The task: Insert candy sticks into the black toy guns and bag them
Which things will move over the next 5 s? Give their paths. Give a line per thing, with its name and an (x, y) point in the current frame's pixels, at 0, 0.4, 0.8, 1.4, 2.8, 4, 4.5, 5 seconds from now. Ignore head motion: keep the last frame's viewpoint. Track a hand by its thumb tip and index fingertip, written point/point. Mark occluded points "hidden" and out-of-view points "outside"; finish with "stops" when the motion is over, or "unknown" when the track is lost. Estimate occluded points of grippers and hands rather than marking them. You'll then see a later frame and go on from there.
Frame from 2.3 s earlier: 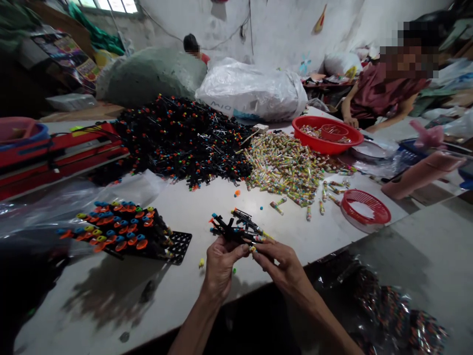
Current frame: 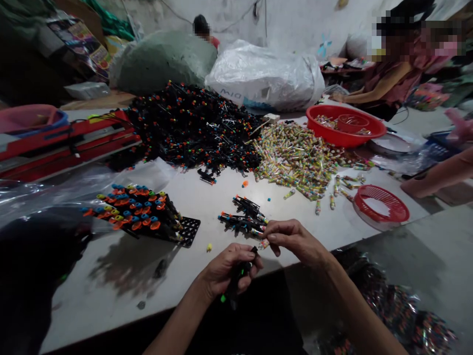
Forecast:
black toy gun with green tip: (238, 274) (240, 281) (238, 283) (239, 220) hidden hidden hidden hidden
candy stick: (264, 244) (261, 255) (261, 255) hidden hidden hidden hidden hidden
black toy gun with blue tip: (207, 177) (207, 177) (207, 177) (207, 184) (224, 221) hidden hidden hidden
candy stick: hidden hidden hidden (292, 192) (242, 244) hidden hidden hidden
left hand: (254, 257)/(261, 265) (255, 266)/(263, 277) (256, 266)/(263, 276) (218, 187)/(218, 187) (211, 198)/(223, 211) (221, 184)/(227, 188) unknown
right hand: (269, 239)/(263, 241) (268, 247)/(260, 250) (262, 245)/(257, 248) (290, 195)/(289, 195) (244, 249)/(240, 243) (291, 187)/(287, 187) (282, 194)/(280, 195) (286, 202)/(285, 205)

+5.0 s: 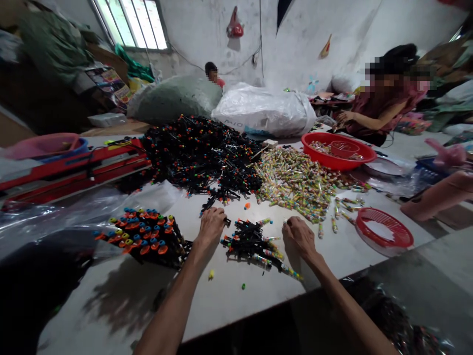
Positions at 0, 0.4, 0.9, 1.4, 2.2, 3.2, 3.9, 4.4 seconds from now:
black toy gun: hidden (244, 243) (245, 267) (250, 265) hidden hidden hidden hidden
candy stick: (286, 226) (261, 245) (257, 263) (263, 260) hidden hidden hidden hidden
black toy gun with orange and blue tips: (208, 204) (208, 204) (208, 204) (208, 204) (221, 228) (247, 277) (242, 280) (223, 305)
candy stick: hidden hidden hidden hidden (283, 209) (262, 273) (257, 276) (252, 306)
right hand: (289, 225)/(288, 228) (265, 244)/(260, 245) (260, 264)/(256, 260) (261, 261)/(257, 261) (283, 211)/(282, 212) (266, 272)/(260, 272) (262, 277)/(255, 281) (254, 308)/(252, 316)

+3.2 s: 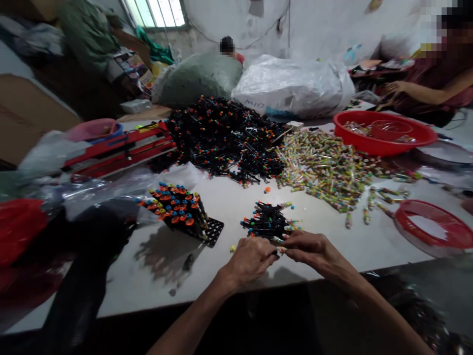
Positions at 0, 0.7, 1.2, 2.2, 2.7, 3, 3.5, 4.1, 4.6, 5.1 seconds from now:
black toy gun with orange and blue tips: (268, 252) (262, 254) (244, 273) (217, 218) hidden hidden hidden hidden hidden hidden
candy stick: (282, 250) (277, 253) (270, 278) hidden hidden hidden hidden hidden hidden hidden
black toy gun with candy stick: hidden hidden hidden hidden hidden (271, 207) (266, 196) (219, 218) hidden hidden
black toy gun with candy stick: hidden hidden hidden hidden hidden hidden hidden hidden (260, 214) (215, 208)
left hand: (276, 256)/(275, 258) (273, 259)/(273, 265) (264, 278)/(261, 283) (197, 214)/(207, 197) stops
right hand: (287, 250)/(279, 250) (283, 254)/(275, 257) (272, 280)/(270, 286) (212, 236)/(212, 233) (255, 232)/(250, 226) (295, 219)/(294, 223) (285, 199)/(282, 202) (212, 229)/(212, 230) (270, 218)/(269, 220) (208, 218)/(211, 217)

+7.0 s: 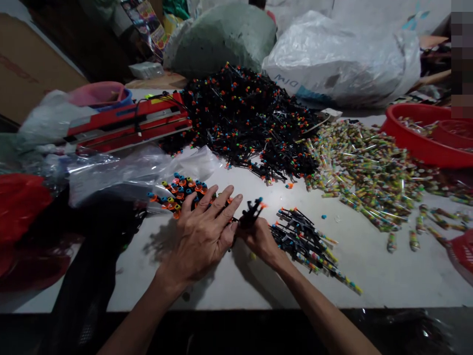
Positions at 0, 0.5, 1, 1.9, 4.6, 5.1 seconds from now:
black toy gun with candy stick: hidden (313, 229) (252, 204) (241, 214) hidden hidden
clear plastic bag: hidden hidden hidden hidden (125, 178) (109, 170)
left hand: (233, 223)/(243, 198) (231, 222)/(240, 210) (229, 222)/(235, 219) (230, 221)/(246, 197) (87, 169)/(79, 163) unknown
right hand: (237, 229)/(237, 229) (326, 232)/(320, 234) (234, 219)/(237, 220) (340, 272)/(335, 266) unknown

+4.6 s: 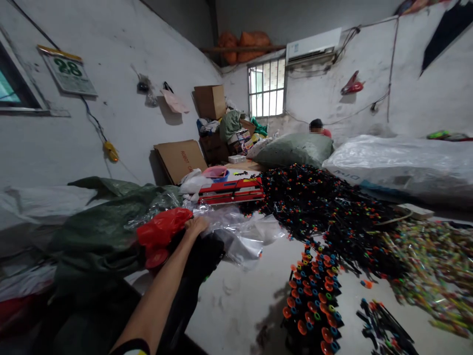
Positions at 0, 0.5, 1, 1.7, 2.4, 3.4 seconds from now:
clear plastic bag: (225, 225) (244, 220) (302, 206) (382, 242) (367, 239) (334, 226)

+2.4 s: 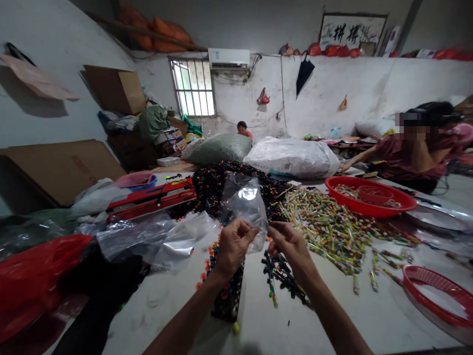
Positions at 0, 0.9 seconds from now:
clear plastic bag: (245, 209) (235, 207)
left hand: (258, 228)/(251, 235) (213, 200)/(208, 207)
right hand: (267, 226)/(270, 222) (262, 203)/(267, 210)

